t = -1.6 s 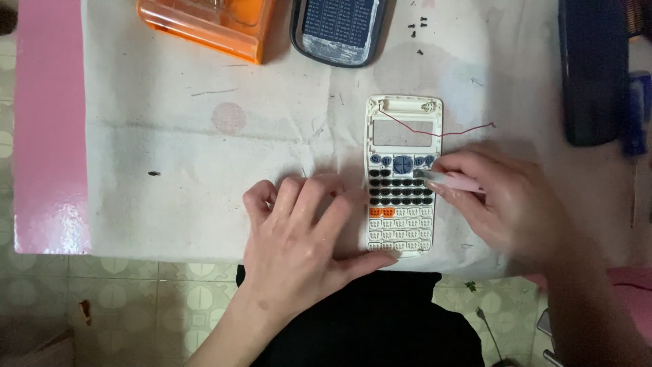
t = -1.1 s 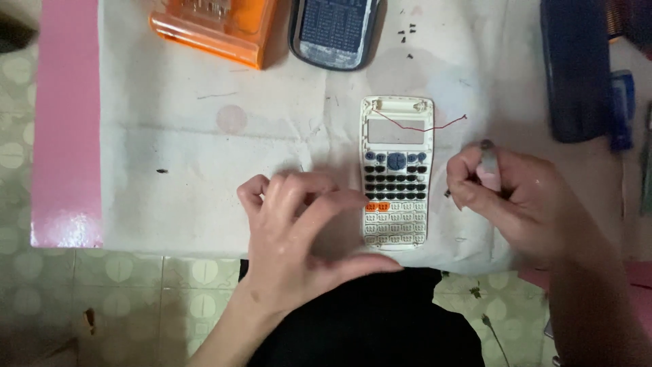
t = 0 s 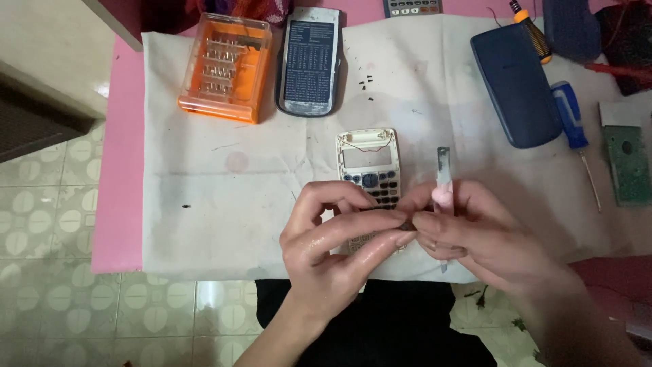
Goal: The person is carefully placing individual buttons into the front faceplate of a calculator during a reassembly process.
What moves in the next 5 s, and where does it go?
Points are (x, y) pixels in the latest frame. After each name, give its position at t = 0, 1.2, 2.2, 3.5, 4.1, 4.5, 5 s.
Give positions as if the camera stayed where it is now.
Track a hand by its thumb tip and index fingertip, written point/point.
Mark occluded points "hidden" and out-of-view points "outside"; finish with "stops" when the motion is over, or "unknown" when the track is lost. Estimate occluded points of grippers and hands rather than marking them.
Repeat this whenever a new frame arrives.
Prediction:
pink-handled small brush: (443, 199) (431, 178) (398, 195) (389, 185) (388, 185) (455, 275) (444, 276)
small dark calculator button: (407, 224) (389, 171) (369, 183) (360, 169) (349, 172) (413, 246) (413, 250)
left hand: (408, 232)/(395, 213) (387, 183)/(381, 164) (375, 192)/(366, 177) (362, 180)/(356, 169) (352, 177)/(346, 168) (418, 248)/(417, 251) (410, 247)/(414, 248)
right hand: (422, 221)/(399, 213) (444, 159)/(423, 189) (413, 208)/(398, 187) (404, 197)/(388, 175) (398, 202)/(383, 176) (431, 257)/(423, 246) (429, 262)/(418, 246)

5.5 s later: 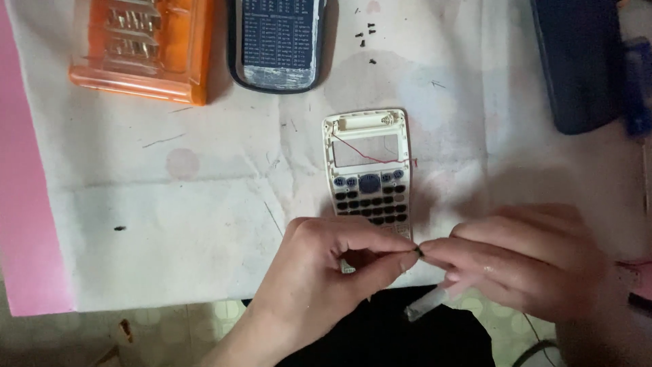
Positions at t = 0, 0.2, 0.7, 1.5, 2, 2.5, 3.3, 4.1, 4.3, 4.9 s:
pink-handled small brush: (454, 285) (446, 239) (430, 218) (429, 236) (452, 114) (429, 73) (477, 78) (434, 85) (433, 78) (432, 79)
small dark calculator button: (419, 252) (413, 213) (401, 189) (401, 188) (416, 165) (416, 165) hidden hidden hidden hidden
thin red wire: (375, 160) (377, 154) (360, 152) (376, 158) (384, 130) hidden hidden hidden hidden hidden
left hand: (413, 258)/(422, 256) (386, 228)/(384, 201) (306, 169)/(305, 159) (319, 169)/(314, 167) (329, 117)/(322, 110) (352, 69)/(353, 56) (391, 187)/(390, 177) (385, 181)/(390, 171) (394, 182)/(399, 170) (395, 173)/(401, 167)
right hand: (437, 278)/(433, 248) (432, 241)/(428, 207) (423, 205)/(412, 199) (412, 231)/(405, 201) (424, 125)/(420, 109) (403, 95)/(416, 73) (455, 91)/(462, 86) (413, 113)/(419, 90) (408, 110)/(416, 88) (409, 108)/(416, 84)

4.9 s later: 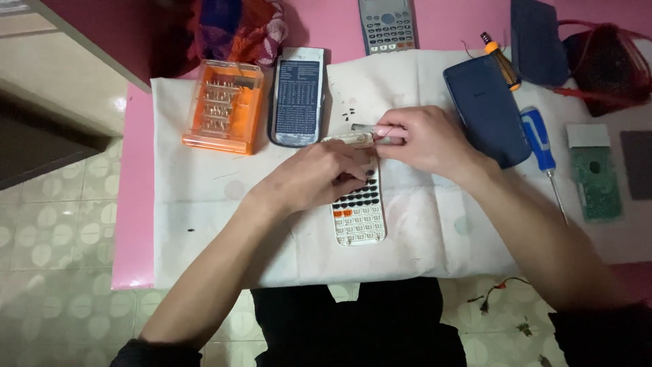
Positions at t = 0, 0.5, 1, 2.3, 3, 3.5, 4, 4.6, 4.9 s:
pink-handled small brush: (389, 131) (389, 132) (389, 132) (392, 151) (380, 165) (379, 164) (371, 174) (391, 195) (389, 201)
thin red wire: hidden hidden hidden (358, 147) (348, 122) (342, 104) (341, 98) stops
left hand: (363, 185)/(369, 183) (366, 185)/(371, 182) (365, 185)/(367, 184) (342, 156)/(344, 152) (347, 172)/(348, 169) (328, 116)/(321, 128) (324, 114)/(313, 131) (323, 115)/(316, 129) (322, 118)/(323, 121)
right hand: (377, 150)/(380, 135) (379, 151)/(380, 135) (382, 149)/(381, 135) (375, 169)/(409, 163) (370, 174)/(365, 175) (371, 179)/(368, 170) (366, 182)/(365, 183) (399, 191)/(368, 186) (399, 198)/(367, 185)

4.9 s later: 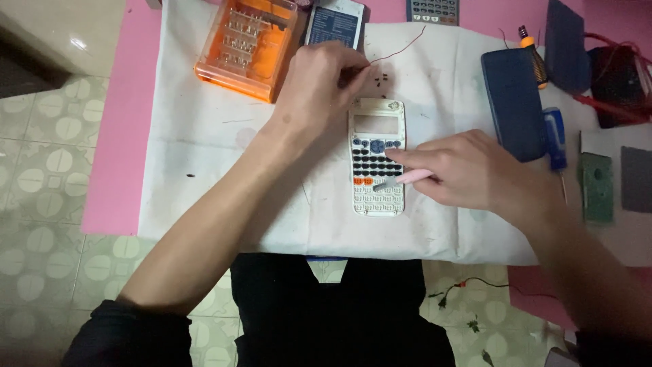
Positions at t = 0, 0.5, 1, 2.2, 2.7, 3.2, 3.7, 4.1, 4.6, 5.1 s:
pink-handled small brush: (413, 176) (426, 173) (419, 173) (411, 163) (407, 167) (405, 164) (407, 156) stops
left hand: (368, 70)/(366, 76) (370, 68)/(363, 78) (370, 67)/(362, 79) (371, 72)/(365, 79) (371, 70)/(364, 77) (371, 69)/(356, 84) (370, 68)/(350, 84) (369, 69)/(360, 80) (370, 69)/(361, 79) (369, 67)/(352, 82)
right hand: (423, 175)/(392, 156) (426, 173)/(403, 156) (421, 174)/(399, 153) (405, 164)/(396, 155) (407, 168)/(397, 158) (406, 161)/(395, 157) (409, 151)/(394, 152) (401, 155)/(395, 154) stops

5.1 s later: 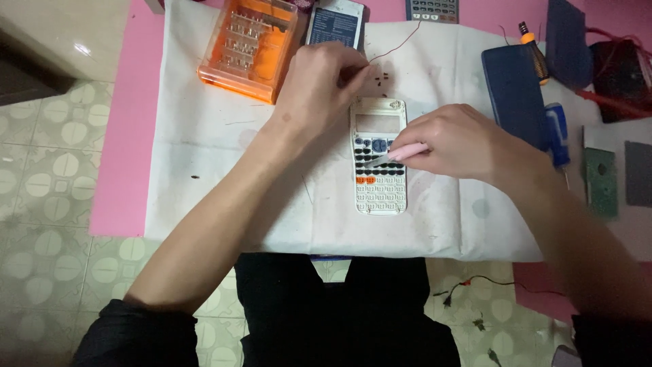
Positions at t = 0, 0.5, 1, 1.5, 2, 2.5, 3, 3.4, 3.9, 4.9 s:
pink-handled small brush: (405, 152) (408, 151) (408, 148) (403, 152) (461, 75) (423, 79) (429, 78) (431, 77) (407, 84) (408, 85)
small dark calculator button: hidden hidden hidden hidden (437, 98) (422, 86) (403, 50) (388, 22) (382, 46) (384, 62)
thin red wire: (394, 48) (397, 49) (395, 48) (395, 48) (444, 36) stops
left hand: (369, 68)/(353, 82) (370, 68)/(366, 72) (371, 68)/(366, 74) (372, 68)/(354, 82) (397, 69)/(407, 40) (429, 88)/(438, 59) (407, 60)/(408, 38) (389, 35)/(387, 12) (394, 60)/(383, 31) (394, 79)/(382, 56)
right hand: (403, 155)/(394, 153) (401, 160)/(394, 152) (398, 161)/(393, 150) (397, 156)/(393, 149) (435, 96)/(428, 97) (412, 94)/(415, 107) (426, 74)/(419, 93) (442, 74)/(425, 74) (405, 99)/(409, 56) (405, 99)/(403, 64)

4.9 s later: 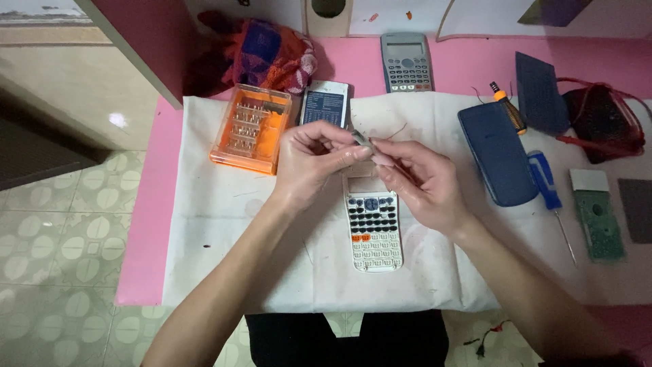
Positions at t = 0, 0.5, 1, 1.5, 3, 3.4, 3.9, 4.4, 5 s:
pink-handled small brush: (381, 159) (378, 159) (382, 156) (421, 128) (424, 148) (427, 149) (421, 162) stops
small dark calculator button: (359, 142) (357, 138) (357, 132) (354, 125) (366, 132) (372, 143) (380, 155) (380, 156) (386, 157)
left hand: (369, 155)/(357, 137) (370, 152)/(357, 136) (360, 140)/(351, 127) (352, 132)/(351, 118) (359, 136)/(365, 124) (366, 144)/(372, 134) (373, 157)/(380, 130) (375, 155)/(380, 131) (381, 161)/(380, 126)
right hand: (381, 170)/(374, 143) (379, 171)/(375, 145) (383, 168)/(376, 139) (415, 138)/(423, 112) (399, 153)/(401, 137) (395, 151)/(399, 133) (387, 158)/(389, 144) (386, 160)/(388, 152) (390, 156)/(397, 153)

